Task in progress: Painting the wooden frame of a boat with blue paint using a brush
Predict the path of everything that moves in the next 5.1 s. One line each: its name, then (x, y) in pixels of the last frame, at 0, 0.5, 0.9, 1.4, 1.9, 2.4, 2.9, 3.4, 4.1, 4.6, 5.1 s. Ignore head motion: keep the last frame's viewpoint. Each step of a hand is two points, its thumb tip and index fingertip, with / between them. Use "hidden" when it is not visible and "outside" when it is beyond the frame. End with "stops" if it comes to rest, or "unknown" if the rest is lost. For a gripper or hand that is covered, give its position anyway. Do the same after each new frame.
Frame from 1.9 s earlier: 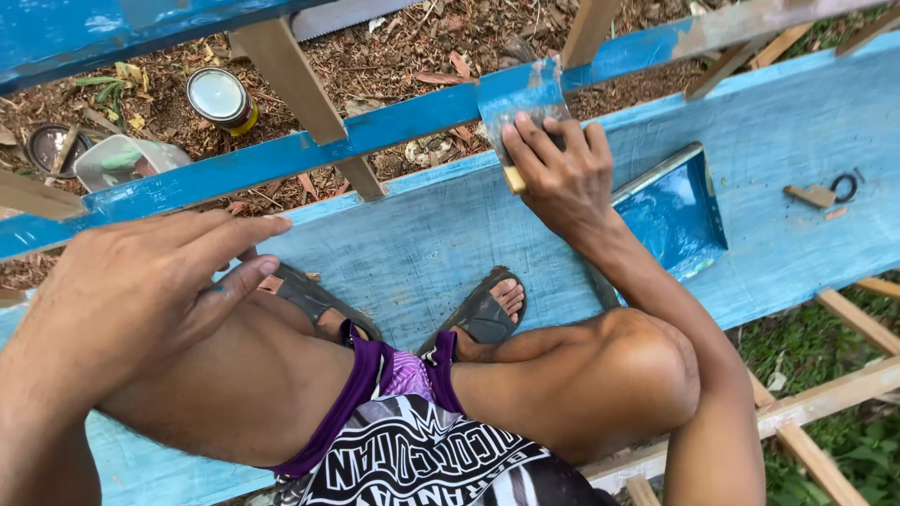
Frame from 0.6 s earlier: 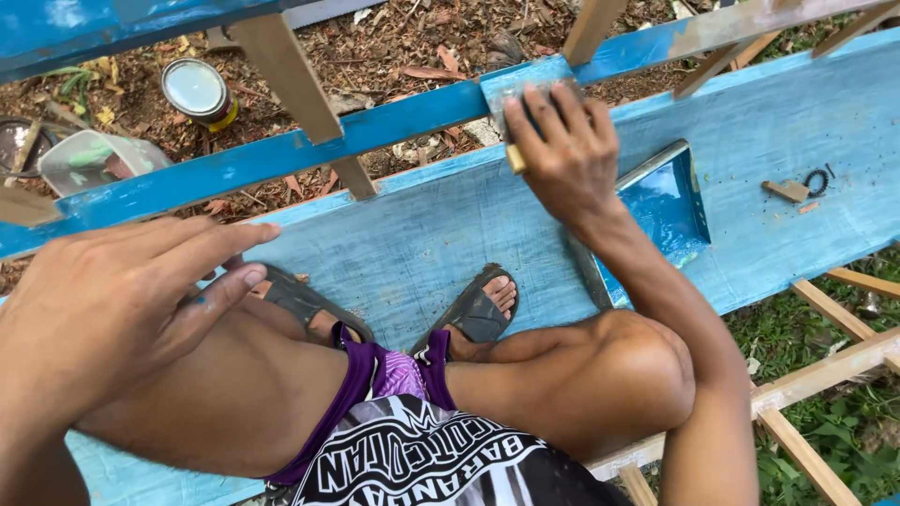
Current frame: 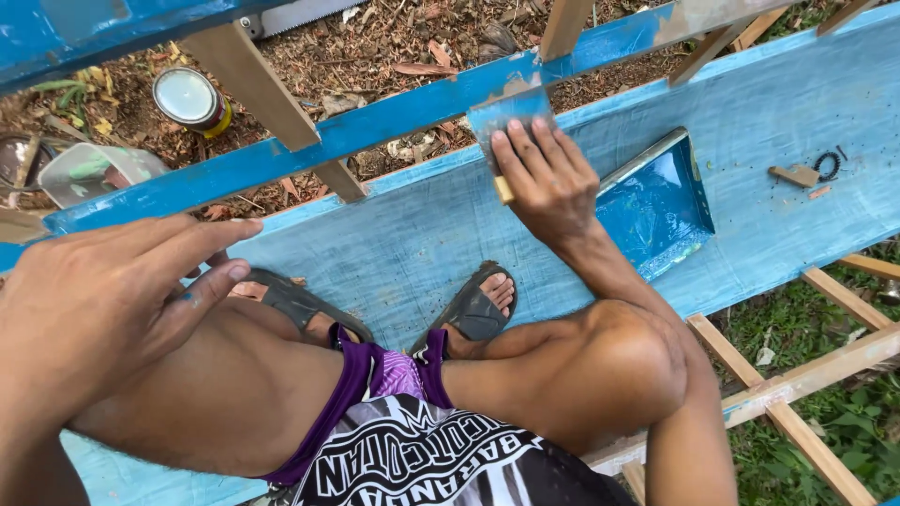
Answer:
metal paint scraper with wooden handle: (515, 138) (521, 158) (685, 226) (674, 227) (661, 214) (519, 127) (515, 137) (513, 147) (505, 111) (508, 103) (511, 102)
left hand: (235, 267)/(251, 222) (236, 271)/(248, 230) (203, 274)/(228, 225) (226, 265)/(246, 218) (256, 279)/(278, 234) (221, 300)/(231, 246) (210, 295)/(223, 247) (210, 295)/(223, 244) (217, 294)/(230, 241) (214, 288)/(226, 240) (213, 279)/(228, 236)
right hand: (492, 152)/(494, 139) (504, 157)/(505, 152) (679, 225)/(692, 236) (669, 237)/(685, 243) (659, 218)/(669, 204) (492, 136)/(493, 121) (491, 145)/(491, 135) (491, 157)/(492, 148) (481, 127)/(482, 113) (486, 108)/(485, 94) (487, 112)/(487, 100)

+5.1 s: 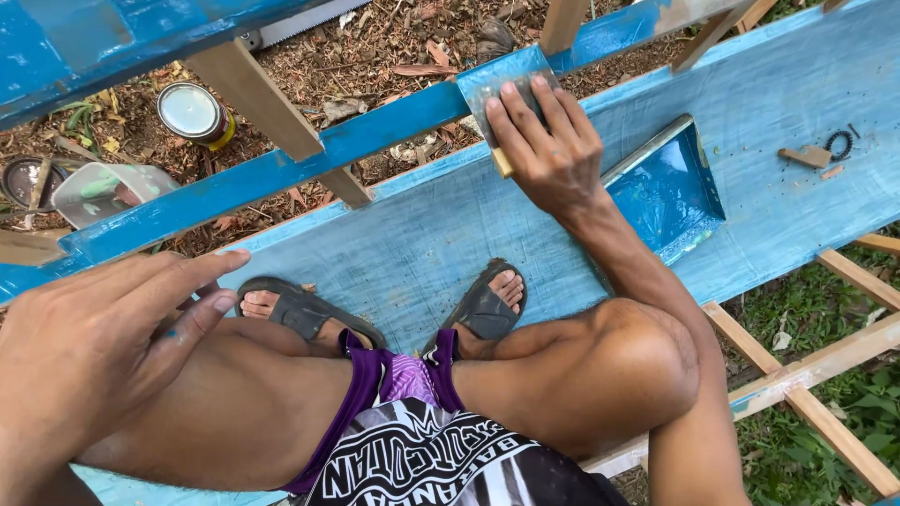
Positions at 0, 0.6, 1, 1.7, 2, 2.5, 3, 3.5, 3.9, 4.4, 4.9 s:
metal paint scraper with wooden handle: (512, 105) (511, 108) (511, 101) (509, 109) (514, 124) (499, 111) (497, 107) (493, 108) (496, 168) (475, 118) (515, 106)
left hand: (227, 297)/(239, 254) (219, 305)/(232, 258) (224, 301)/(235, 256) (214, 303)/(232, 259) (215, 302)/(229, 260) (208, 313)/(225, 266) (208, 311)/(225, 267) (218, 313)/(231, 268) (215, 318)/(231, 270) (219, 307)/(238, 266) (223, 304)/(242, 265)
right hand: (488, 116)/(487, 104) (490, 119)/(488, 105) (491, 110)/(487, 99) (488, 120)/(488, 108) (493, 135)/(494, 124) (472, 122)/(474, 106) (471, 118)/(470, 105) (472, 115)/(468, 102) (485, 180)/(479, 170) (450, 131)/(450, 114) (497, 116)/(493, 104)

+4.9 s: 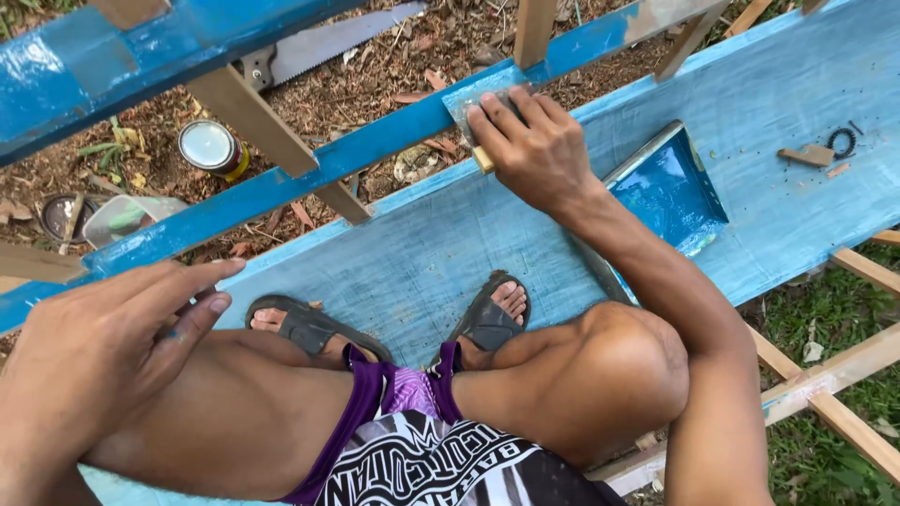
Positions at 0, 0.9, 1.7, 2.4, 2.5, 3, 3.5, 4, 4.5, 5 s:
metal paint scraper with wooden handle: (492, 112) (516, 126) (518, 119) (491, 117) (496, 131) (465, 115) (528, 156) (583, 84) (709, 185) (690, 214)
left hand: (220, 301)/(239, 266) (212, 300)/(234, 259) (228, 291)/(247, 249) (220, 295)/(243, 251) (217, 295)/(237, 254) (218, 304)/(238, 262) (221, 297)/(244, 260) (218, 290)/(240, 255) (261, 325)/(272, 284) (609, 318)/(641, 279)
right hand: (476, 122)/(471, 111) (495, 141)/(495, 125) (496, 130)/(496, 117) (468, 137)/(468, 116) (476, 148)/(475, 133) (441, 124)/(444, 112) (509, 169)/(507, 155) (558, 106)/(560, 92) (708, 199)/(718, 207) (692, 231)/(691, 228)

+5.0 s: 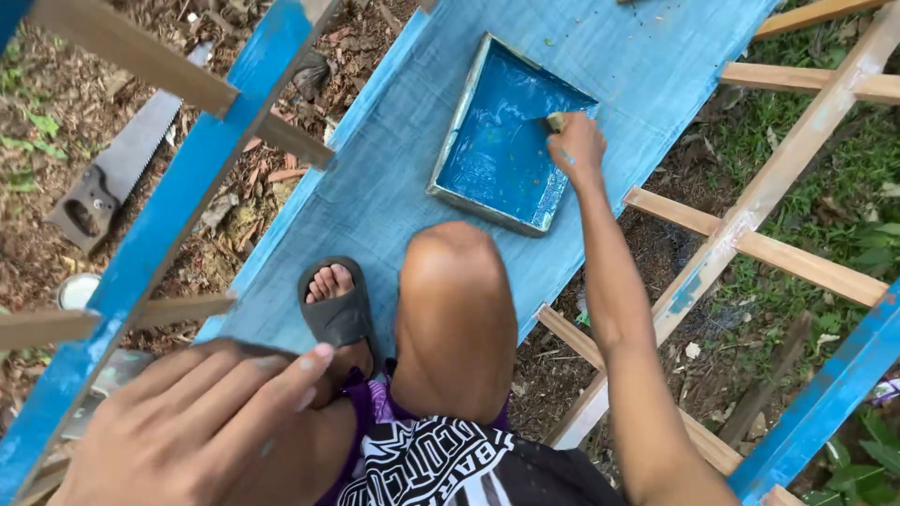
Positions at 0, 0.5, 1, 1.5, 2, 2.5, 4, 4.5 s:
metal paint scraper with wooden handle: (548, 125) (544, 154) (590, 120) (506, 11) outside outside outside outside
left hand: (292, 410)/(324, 344) (423, 293)/(457, 260) (387, 259)/(352, 255) (289, 297)/(272, 273) (242, 290)/(227, 254) (231, 291)/(217, 255) (223, 313)/(206, 269) (228, 322)/(210, 279)
right hand: (558, 141)/(557, 138) (544, 156)/(547, 142) (590, 125)/(610, 117) (493, 55)/(490, 17) outside outside outside outside

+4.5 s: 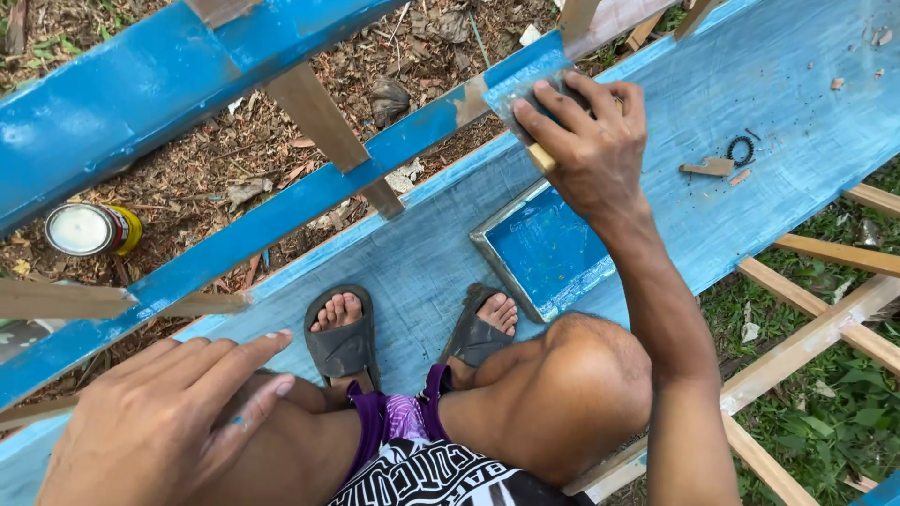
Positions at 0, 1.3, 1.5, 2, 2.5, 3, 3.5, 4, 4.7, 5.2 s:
metal paint scraper with wooden handle: (539, 107) (498, 115) (507, 135) (479, 128) (469, 128) (494, 138) (496, 135) (521, 141) (554, 115) (459, 140)
left hand: (282, 391)/(279, 341) (281, 405)/(276, 358) (277, 399)/(277, 350) (293, 412)/(291, 363) (301, 408)/(295, 361) (303, 411)/(301, 364) (295, 409)/(292, 359) (295, 404)/(287, 356) (297, 398)/(293, 349) (316, 408)/(310, 363)
right hand: (509, 114)/(521, 109) (475, 125)/(480, 115) (487, 147)/(490, 138) (458, 142)/(459, 125) (443, 134)/(447, 128) (470, 151)/(474, 138) (474, 147)/(477, 141) (498, 145)/(505, 147) (530, 127)/(539, 119) (441, 141)/(438, 139)

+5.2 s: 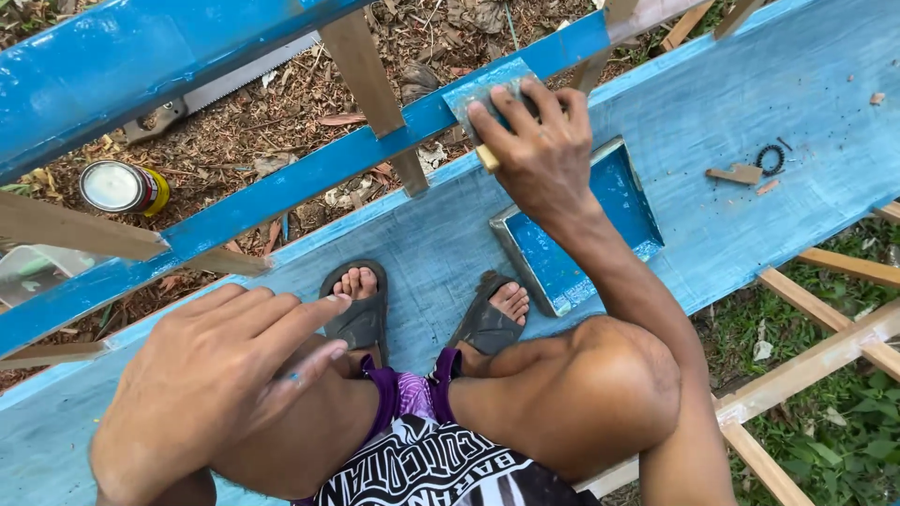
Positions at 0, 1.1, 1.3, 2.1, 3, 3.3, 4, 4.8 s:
metal paint scraper with wooden handle: (495, 110) (524, 95) (515, 97) (588, 101) (594, 77) (634, 83) (638, 72) (655, 48)
left hand: (338, 354)/(335, 311) (335, 356)/(336, 313) (341, 359)/(342, 312) (371, 339)/(371, 296) (387, 319)/(389, 269) (359, 320)/(365, 273) stops
right hand: (477, 110)/(475, 106) (498, 101)/(503, 94) (503, 107)/(496, 92) (560, 112)/(569, 107) (566, 87)/(575, 77) (610, 92)/(616, 87) (622, 80)/(621, 73) (640, 56)/(636, 49)

